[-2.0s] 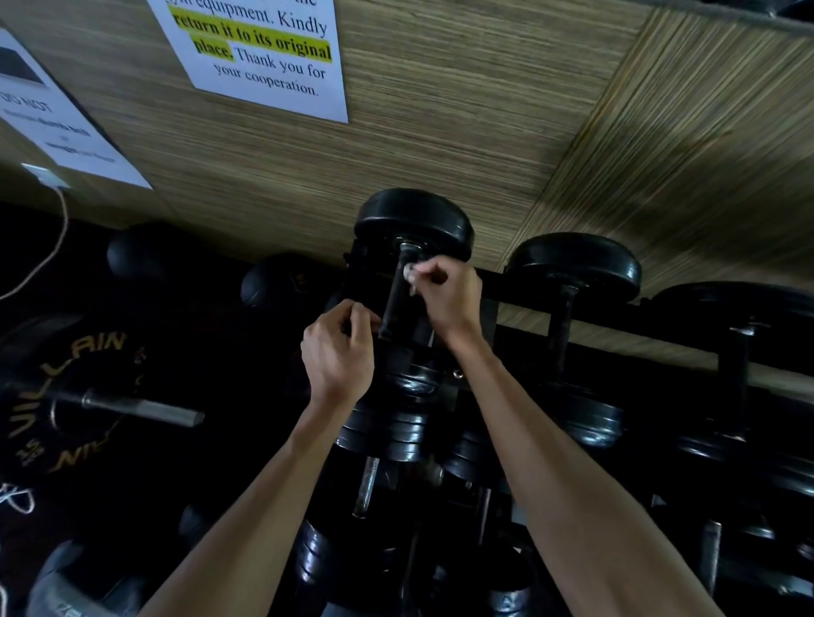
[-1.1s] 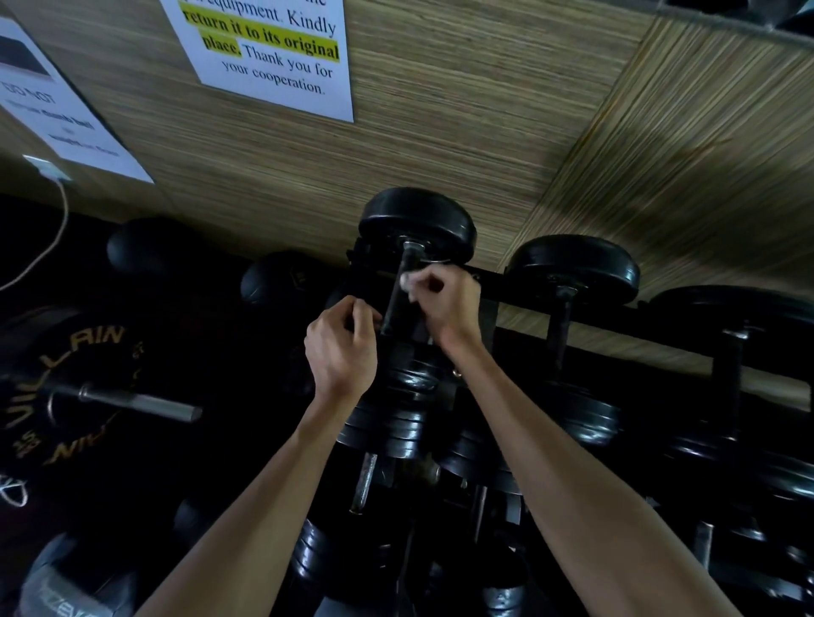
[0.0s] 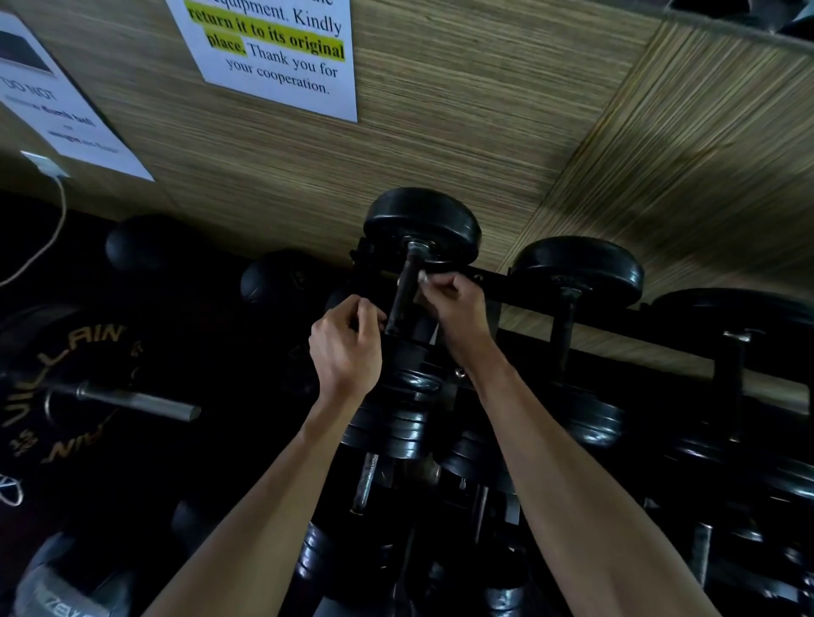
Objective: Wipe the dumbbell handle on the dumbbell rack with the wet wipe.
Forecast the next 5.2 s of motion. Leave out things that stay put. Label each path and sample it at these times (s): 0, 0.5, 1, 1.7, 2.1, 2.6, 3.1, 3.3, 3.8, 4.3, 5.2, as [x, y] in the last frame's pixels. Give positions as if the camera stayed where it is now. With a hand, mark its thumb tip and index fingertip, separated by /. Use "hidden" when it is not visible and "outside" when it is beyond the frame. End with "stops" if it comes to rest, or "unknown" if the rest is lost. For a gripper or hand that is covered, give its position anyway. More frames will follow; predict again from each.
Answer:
crumpled white wet wipe: [422, 279] [424, 319] [437, 400] [416, 556] [401, 503] [373, 493] [376, 476] [370, 495] [366, 498] [371, 474] [363, 503]
left hand: [362, 302]/[386, 321] [362, 302]/[384, 320] [427, 393]/[430, 370] [403, 549]/[402, 535] [350, 525]/[347, 512] [341, 509]/[346, 502] [337, 509]/[344, 510] [337, 510]/[344, 512] [337, 511]/[343, 515] [336, 511]/[343, 515] [342, 510]/[346, 482]
right hand: [420, 284]/[423, 288] [428, 317]/[430, 317] [443, 401]/[442, 387] [409, 574]/[418, 536] [406, 504]/[402, 511] [373, 492]/[372, 510] [379, 467]/[374, 484] [368, 486]/[365, 508] [361, 487]/[364, 497] [371, 463]/[372, 470] [362, 500]/[357, 497]

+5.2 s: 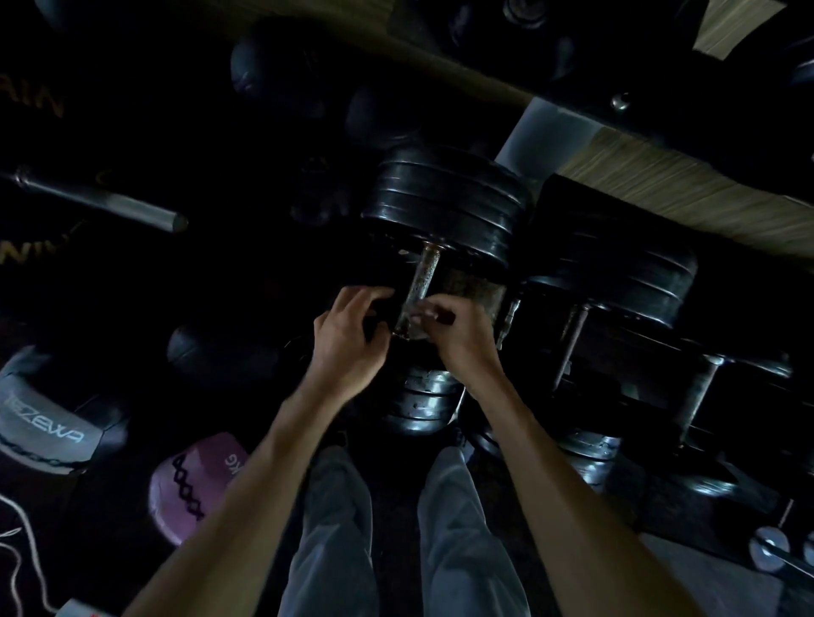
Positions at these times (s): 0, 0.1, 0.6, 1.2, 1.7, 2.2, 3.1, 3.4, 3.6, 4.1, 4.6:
crumpled white wet wipe: [415, 319] [414, 318] [395, 272] [415, 266] [410, 273] [423, 251] [408, 281] [415, 263] [404, 303] [417, 265] [417, 282]
left hand: [387, 323]/[393, 289] [398, 324]/[407, 288] [400, 271]/[401, 274] [404, 267]/[409, 291] [392, 275]/[402, 293] [415, 250]/[431, 257] [407, 282]/[408, 299] [405, 266]/[407, 286] [402, 302]/[389, 324] [421, 269]/[421, 279] [419, 292]/[414, 287]
right hand: [414, 315]/[407, 311] [419, 315]/[413, 307] [449, 330]/[436, 328] [446, 338]/[432, 335] [444, 340]/[430, 340] [445, 337]/[428, 335] [447, 341]/[427, 338] [447, 340]/[429, 337] [440, 341]/[425, 352] [445, 344]/[424, 352] [440, 348]/[424, 353]

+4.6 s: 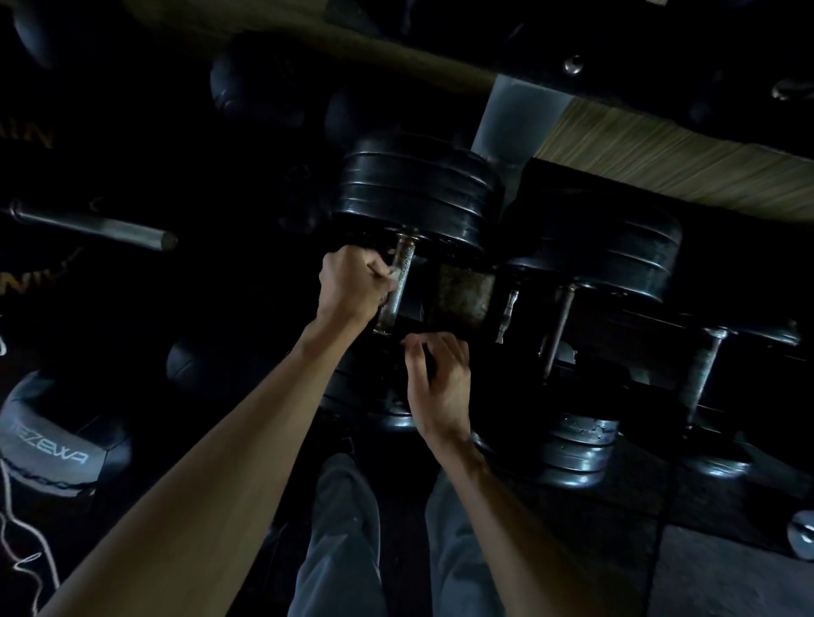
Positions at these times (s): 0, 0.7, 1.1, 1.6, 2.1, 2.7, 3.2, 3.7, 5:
crumpled white wet wipe: [392, 275] [414, 270] [386, 309] [391, 269] [386, 273] [395, 317] [404, 302] [581, 334] [578, 311]
left hand: [394, 285]/[389, 281] [352, 309]/[363, 311] [348, 324]/[359, 333] [347, 326]/[357, 334] [347, 326]/[356, 336] [346, 326]/[355, 335] [346, 328]/[355, 337] [485, 367]/[481, 353] [549, 376]/[548, 375]
right hand: [416, 339]/[404, 347] [417, 265]/[425, 277] [394, 314]/[386, 310] [392, 268]/[405, 276] [386, 274]/[389, 275] [401, 322]/[385, 310] [413, 298]/[405, 293] [588, 335]/[588, 340] [573, 306]/[571, 328]

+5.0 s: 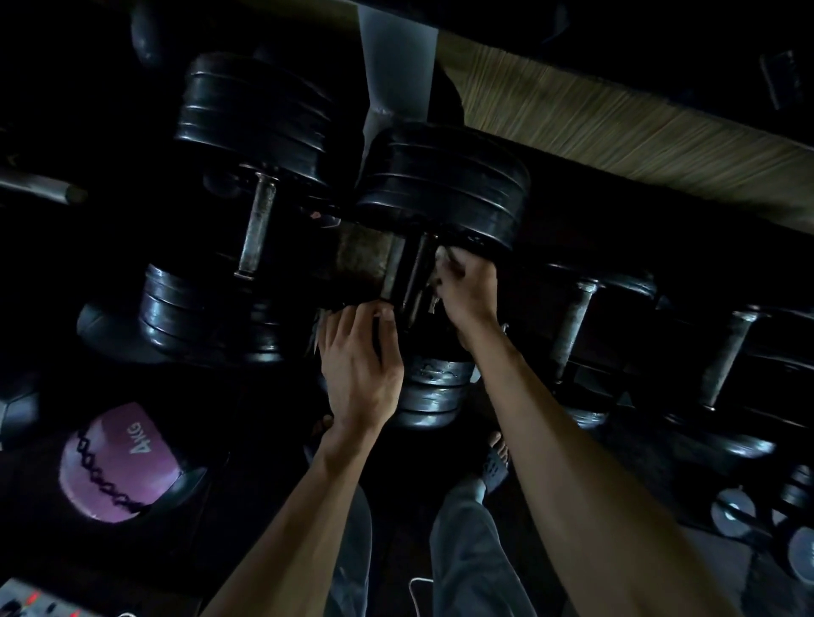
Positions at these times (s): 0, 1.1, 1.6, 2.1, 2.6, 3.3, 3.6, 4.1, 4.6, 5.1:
crumpled white wet wipe: [443, 258] [442, 260] [431, 268] [421, 312] [390, 283] [414, 237] [415, 247] [416, 265] [418, 253] [416, 304]
left hand: [379, 312]/[390, 315] [379, 320]/[391, 324] [382, 321]/[393, 326] [385, 319]/[391, 315] [387, 273]/[385, 270] [411, 237]/[422, 247] [394, 277]/[398, 296] [415, 253]/[418, 256] [416, 255]/[416, 265] [421, 298]/[417, 297]
right hand: [440, 254]/[434, 276] [441, 256]/[429, 269] [434, 269]/[429, 292] [424, 299]/[421, 323] [440, 306]/[435, 296] [446, 332]/[421, 333] [446, 333]/[423, 337] [447, 335]/[423, 335] [447, 334]/[423, 337] [431, 324]/[447, 286]

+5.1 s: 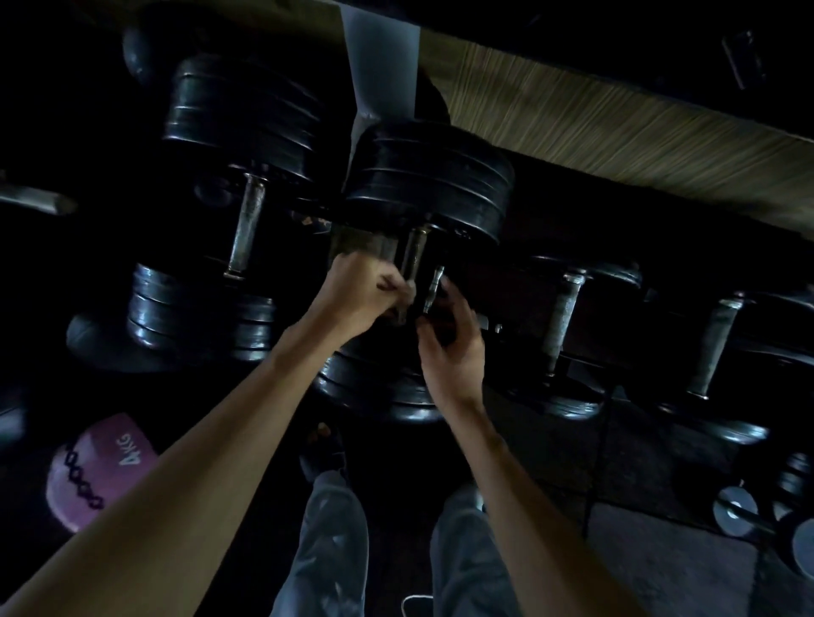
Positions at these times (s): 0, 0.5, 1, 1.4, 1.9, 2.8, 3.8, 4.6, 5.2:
crumpled white wet wipe: [406, 298] [429, 262] [400, 293] [398, 296] [408, 258] [514, 313] [589, 301] [585, 303] [569, 334]
left hand: [411, 292]/[407, 291] [365, 305]/[377, 307] [358, 306]/[372, 325] [356, 309]/[369, 328] [356, 309]/[369, 329] [425, 324]/[427, 322] [532, 349]/[534, 348] [531, 349]/[538, 351] [531, 352]/[539, 357]
right hand: [421, 317]/[436, 280] [439, 260]/[437, 250] [403, 296]/[401, 300] [403, 300]/[403, 308] [413, 259]/[414, 269] [519, 308]/[513, 302] [594, 292]/[583, 304] [588, 300]/[580, 311] [567, 322]/[562, 330]

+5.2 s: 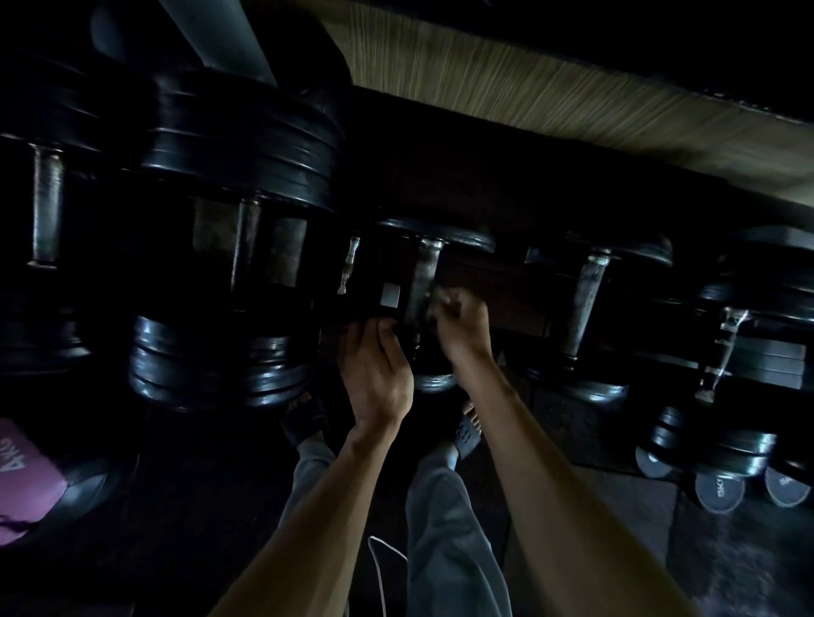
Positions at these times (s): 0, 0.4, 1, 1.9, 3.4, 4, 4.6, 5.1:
crumpled white wet wipe: [436, 303] [434, 306] [415, 310] [431, 335] [406, 314] [432, 256] [419, 309] [427, 335]
left hand: [379, 327]/[399, 330] [380, 329]/[398, 331] [381, 326]/[396, 328] [428, 334]/[423, 327] [407, 308]/[407, 317] [439, 255]/[435, 276] [424, 323]/[422, 335] [432, 334]/[428, 336]
right hand: [433, 291]/[430, 299] [437, 301]/[430, 304] [418, 302]/[415, 306] [437, 328]/[441, 321] [453, 352]/[427, 357] [442, 354]/[424, 355] [449, 354]/[431, 356] [444, 353]/[455, 317]

